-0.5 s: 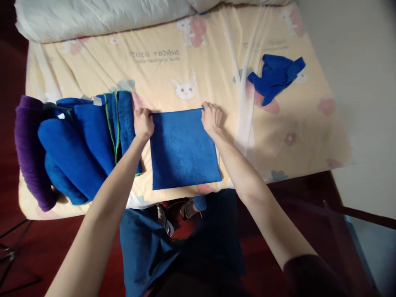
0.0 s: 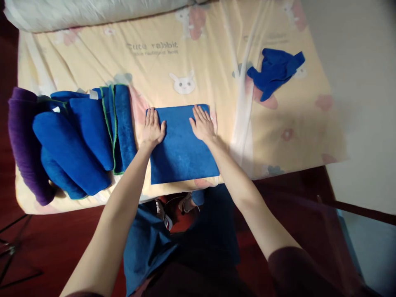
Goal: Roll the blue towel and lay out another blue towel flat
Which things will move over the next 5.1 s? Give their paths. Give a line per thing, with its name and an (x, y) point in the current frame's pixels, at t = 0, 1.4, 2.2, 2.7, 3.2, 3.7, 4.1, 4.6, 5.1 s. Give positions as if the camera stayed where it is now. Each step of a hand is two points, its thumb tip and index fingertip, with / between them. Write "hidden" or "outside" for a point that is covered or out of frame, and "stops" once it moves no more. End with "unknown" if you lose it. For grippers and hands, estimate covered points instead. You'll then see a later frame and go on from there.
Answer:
left hand: (166, 122)/(158, 110) (154, 187)/(163, 176) (149, 181)/(154, 175) (149, 178)/(150, 175) (150, 176)/(151, 175) (151, 176)/(146, 172) (150, 176)/(148, 177) stops
right hand: (191, 119)/(192, 107) (210, 177)/(203, 172) (216, 172)/(210, 166) (214, 168)/(213, 167) (213, 167)/(213, 167) (212, 165)/(213, 165) stops

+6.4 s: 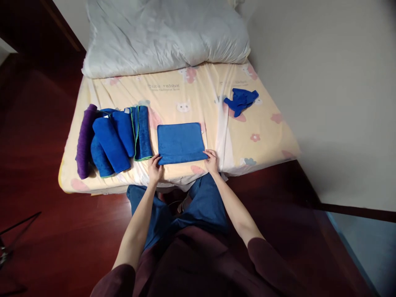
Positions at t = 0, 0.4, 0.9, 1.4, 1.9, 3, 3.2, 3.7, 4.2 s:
small square teal-blue towel: (181, 144) (181, 145) (181, 149) (181, 148) (181, 148) (181, 148) (181, 149) (180, 148) (181, 153)
left hand: (160, 164)/(162, 157) (159, 162)/(160, 160) (158, 161)/(159, 166) (158, 161)/(159, 166) (158, 160)/(159, 164) (164, 167)/(166, 157) (162, 166)/(164, 157) (160, 163)/(162, 158) (159, 160)/(156, 158)
right hand: (207, 160)/(202, 152) (206, 159)/(205, 157) (206, 156)/(207, 160) (206, 155)/(207, 159) (207, 155)/(208, 158) (206, 156)/(206, 156) (201, 162)/(200, 157) (205, 158)/(202, 154) (205, 154)/(205, 158)

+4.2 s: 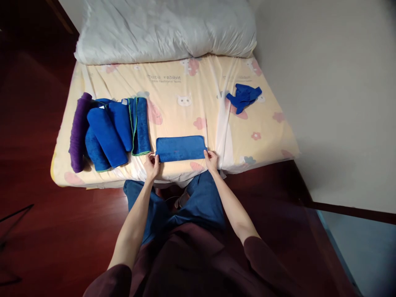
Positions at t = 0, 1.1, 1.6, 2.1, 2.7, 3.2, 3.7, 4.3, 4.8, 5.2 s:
left hand: (157, 156)/(155, 153) (154, 155)/(154, 154) (164, 161)/(164, 154) (161, 161)/(162, 152) (158, 159)/(159, 153) (157, 157)/(155, 152) (155, 153)/(154, 151) (158, 154)/(157, 151) (174, 161)/(171, 149) (173, 161)/(169, 148)
right hand: (205, 150)/(205, 155) (213, 148)/(209, 155) (208, 149)/(209, 152) (200, 159)/(199, 150) (203, 156)/(201, 152) (202, 152)/(203, 151) (201, 146)/(202, 151) (199, 146)/(200, 144) (187, 157)/(188, 146) (195, 155)/(196, 144)

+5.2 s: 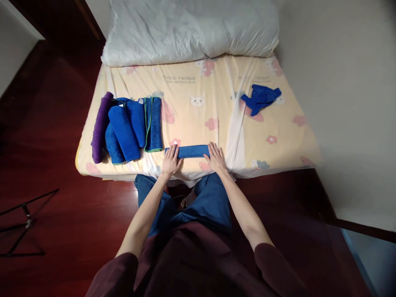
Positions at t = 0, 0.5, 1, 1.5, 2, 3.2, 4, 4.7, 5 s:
small square teal-blue towel: (191, 152) (191, 152) (191, 150) (164, 139) (152, 140) (149, 133) stops
long royal-blue towel: (261, 98) (261, 98) (261, 98) (261, 98) (261, 98) (261, 98) (261, 98) (259, 95) (228, 134)
left hand: (183, 159)/(179, 147) (177, 154)/(180, 147) (177, 157)/(180, 150) (160, 155)/(157, 151) (154, 157)/(151, 152) (167, 150)/(172, 140) (191, 152)/(192, 147) stops
right hand: (205, 154)/(207, 144) (211, 156)/(213, 157) (206, 144)/(210, 146) (158, 137)/(162, 130) (138, 139)/(139, 130) (213, 174)/(210, 173) (240, 124)/(244, 119) (249, 117)/(249, 115) (212, 173)/(208, 167)

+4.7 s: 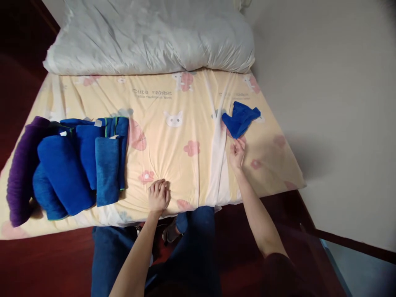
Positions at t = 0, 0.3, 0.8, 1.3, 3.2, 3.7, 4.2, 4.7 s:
long royal-blue towel: (240, 119) (208, 176) (195, 206) (187, 235) outside outside (193, 205) (208, 221)
left hand: (167, 189)/(167, 183) (167, 190)/(168, 184) (166, 283)/(167, 266) (149, 294)/(156, 281) unknown
right hand: (232, 145)/(231, 140) (191, 232)/(186, 223) (178, 269)/(176, 255) outside/(154, 291) (182, 262)/(177, 263) (224, 242)/(220, 232) (359, 200)/(354, 195) (380, 244)/(359, 223)

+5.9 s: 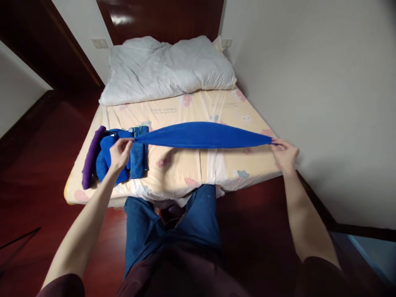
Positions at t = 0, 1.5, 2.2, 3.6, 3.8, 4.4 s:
long royal-blue towel: (202, 135) (202, 162) (200, 157) stops
left hand: (132, 142)/(133, 141) (158, 146)/(157, 145) (168, 144)/(165, 138) (199, 159)/(197, 152) (192, 162)/(191, 154) (165, 184)/(157, 174)
right hand: (270, 145)/(270, 144) (242, 142)/(243, 139) (232, 138)/(237, 131) (197, 157)/(195, 148) (206, 159)/(204, 151) (239, 159)/(244, 155)

